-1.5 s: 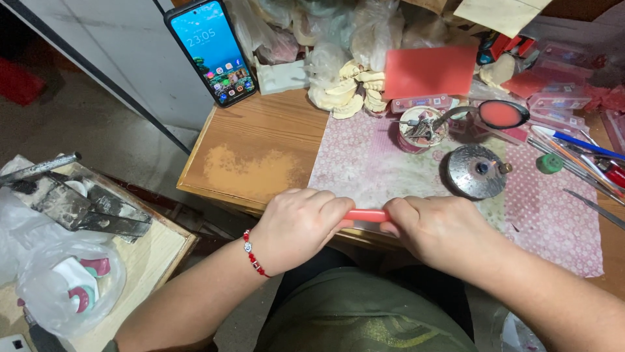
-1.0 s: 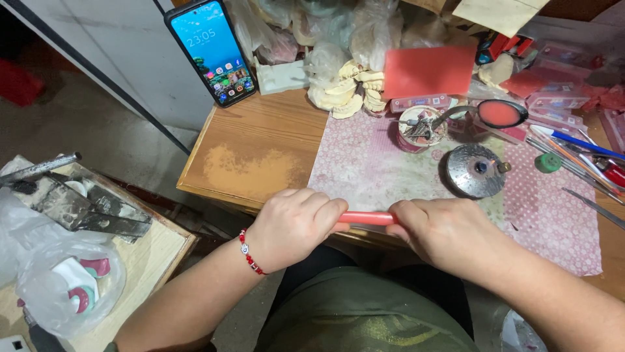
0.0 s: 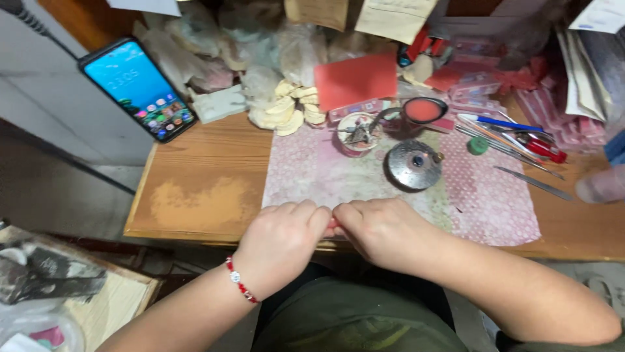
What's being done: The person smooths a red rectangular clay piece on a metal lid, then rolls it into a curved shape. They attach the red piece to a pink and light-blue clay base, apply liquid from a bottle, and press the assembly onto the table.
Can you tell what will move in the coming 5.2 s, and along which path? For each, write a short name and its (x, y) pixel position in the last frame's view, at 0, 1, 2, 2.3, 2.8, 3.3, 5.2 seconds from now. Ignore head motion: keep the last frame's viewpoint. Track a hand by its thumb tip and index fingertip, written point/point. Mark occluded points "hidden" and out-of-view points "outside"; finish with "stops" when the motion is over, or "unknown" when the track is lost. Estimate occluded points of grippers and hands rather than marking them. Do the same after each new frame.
long red wax roll: (332, 223) (330, 229) (339, 233) (322, 226) (325, 234) (322, 237) (347, 175)
pink and light-blue dental model: (44, 338) (44, 338) (44, 338) (44, 338) (44, 338) (44, 338) outside
left hand: (330, 227)/(321, 220) (308, 240)/(300, 228) (324, 245)/(318, 231) (312, 237)/(310, 223) (311, 246)/(308, 230) (302, 248)/(297, 233) outside
right hand: (336, 231)/(344, 224) (345, 238)/(357, 228) (356, 241)/(356, 222) (345, 245)/(337, 206) (347, 238)/(363, 227) (355, 237)/(365, 223) (363, 193)/(358, 173)

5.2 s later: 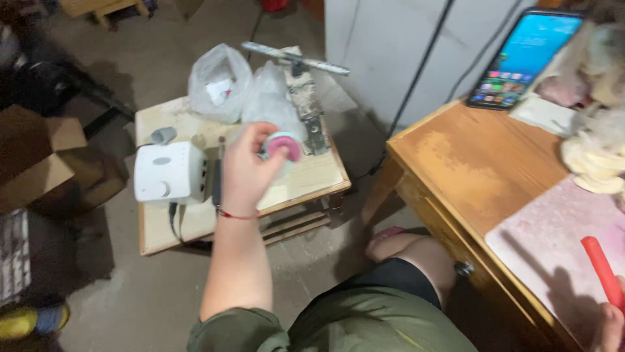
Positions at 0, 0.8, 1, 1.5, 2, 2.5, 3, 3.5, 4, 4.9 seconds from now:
long red wax roll: (605, 274) outside outside (600, 255) (586, 253) (591, 255) (595, 254) (583, 251) (583, 255) (591, 261)
pink and light-blue dental model: (283, 148) (565, 266) (575, 267) (572, 271) (572, 271) (573, 269) (580, 274) (572, 271) (564, 271) (569, 274)
left hand: (284, 151)/(277, 133) (564, 268)/(587, 235) (584, 267)/(595, 219) (586, 252)/(594, 242) (590, 252)/(591, 241) (567, 272)/(586, 243) (570, 272)/(596, 245) (564, 268)/(588, 241) (559, 269)/(585, 245) (553, 272)/(593, 251)
right hand: (612, 306)/(618, 284) outside outside (613, 272)/(619, 252) (581, 281)/(590, 270) (588, 271)/(595, 261) (594, 267)/(599, 254) (582, 264)/(589, 253) (581, 262)/(591, 258) (591, 273)/(602, 269)

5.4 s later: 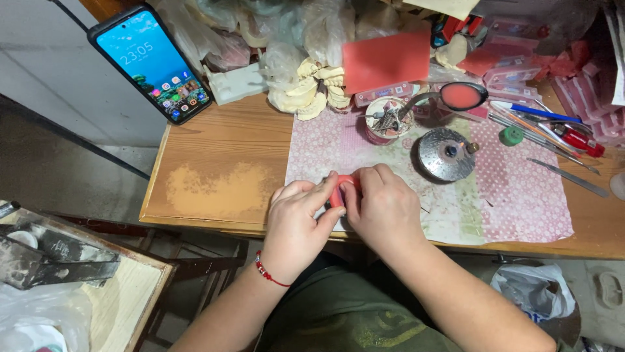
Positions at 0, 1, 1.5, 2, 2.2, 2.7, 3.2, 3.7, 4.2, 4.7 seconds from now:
long red wax roll: (344, 180) (349, 180) (361, 185) (357, 184) (357, 184) (381, 206) (489, 222) (502, 211) (499, 209) (494, 210)
pink and light-blue dental model: (343, 199) (346, 197) (352, 202) (351, 201) (351, 200) (316, 180) stops
flat metal scalpel: (569, 177) (569, 177) (569, 177) (569, 177) (569, 177) (569, 177) (569, 177) (560, 174) (540, 225) (525, 219)
left hand: (339, 211)/(335, 174) (347, 214)/(343, 170) (351, 214)/(351, 173) (355, 215)/(349, 173) (358, 220)/(350, 172) (346, 199)/(317, 149) (488, 228)/(478, 224) (498, 218)/(490, 213) (499, 215)/(480, 220) (500, 214)/(478, 218)
right hand: (347, 186)/(358, 182) (352, 187)/(360, 185) (361, 202)/(358, 178) (365, 192)/(367, 184) (365, 190)/(368, 185) (414, 215)/(415, 208) (526, 202)/(526, 183) (577, 190)/(568, 174) (538, 241)/(536, 224) (522, 251)/(514, 223)

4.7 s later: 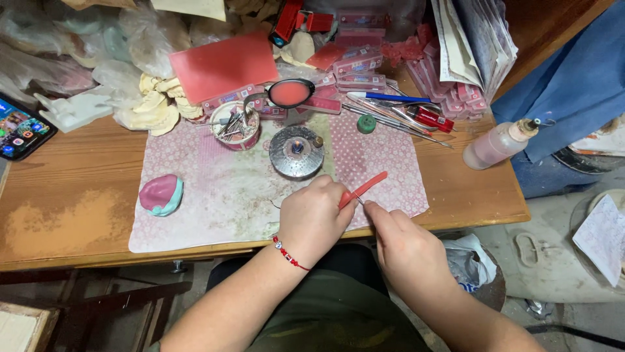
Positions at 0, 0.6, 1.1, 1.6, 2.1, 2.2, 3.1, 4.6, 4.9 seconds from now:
long red wax roll: (350, 197) (350, 197) (310, 206) (271, 208) (247, 205) (245, 208) (241, 229) (246, 203) (238, 208)
flat metal scalpel: (362, 202) (359, 201) (373, 188) (339, 185) (311, 196) stops
short red wax piece: hidden hidden (367, 166) (367, 166) (382, 145) (383, 146) (391, 148) stops
left hand: (354, 200)/(337, 207) (355, 200)/(337, 205) (331, 213)/(327, 195) (288, 216)/(284, 202) (262, 212)/(256, 201) (265, 215)/(261, 203) (235, 241)/(235, 231) (236, 219)/(219, 190) (229, 216)/(219, 193)
right hand: (380, 232)/(368, 207) (379, 235)/(366, 205) (380, 193)/(379, 188) (367, 186)/(366, 183) (386, 150)/(389, 142) (361, 162)/(358, 154) (250, 246)/(263, 213) (260, 232)/(281, 214) (247, 248)/(259, 229)

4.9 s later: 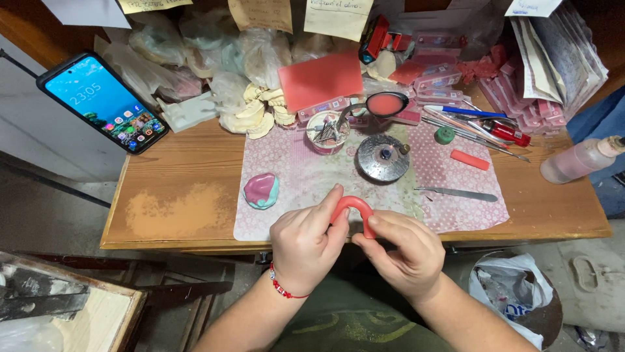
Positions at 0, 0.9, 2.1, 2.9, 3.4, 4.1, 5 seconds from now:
long red wax roll: (353, 201) (400, 143) (380, 137) (327, 177) (329, 177) (335, 179) (328, 189)
pink and light-blue dental model: (261, 191) (301, 193) hidden (324, 195) (328, 193) (329, 196) (326, 204)
left hand: (343, 209)/(339, 187) (305, 217)/(295, 168) (358, 158)/(367, 150) (317, 211)/(309, 172) (321, 200)/(320, 173) (322, 199)/(330, 169) (335, 221)/(320, 177)
right hand: (356, 238)/(373, 221) (407, 166)/(419, 162) (406, 159)/(412, 147) (345, 196)/(345, 195) (345, 196)/(342, 187) (339, 200)/(338, 194) (350, 209)/(346, 183)

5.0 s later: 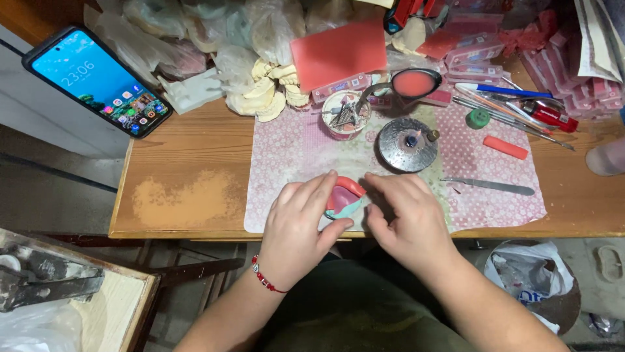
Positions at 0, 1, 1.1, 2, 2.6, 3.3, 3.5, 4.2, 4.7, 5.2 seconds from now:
long red wax roll: (346, 183) (351, 185) (350, 185) (350, 185) (326, 196) (331, 198) (331, 198) stops
left hand: (352, 218)/(337, 171) (353, 217)/(344, 170) (353, 217)/(343, 170) (351, 218)/(341, 169) (335, 226)/(329, 180) (330, 211)/(335, 195) (329, 212)/(334, 196) (331, 211)/(334, 192) (331, 215)/(329, 173) (352, 224)/(334, 163)
right hand: (369, 205)/(365, 177) (349, 194)/(364, 196) (352, 198)/(365, 195) (356, 207)/(372, 191) (359, 197)/(362, 189) (339, 217)/(341, 206) (334, 216)/(336, 209) (340, 213)/(336, 205) (339, 213)/(335, 209) (352, 192)/(346, 170)

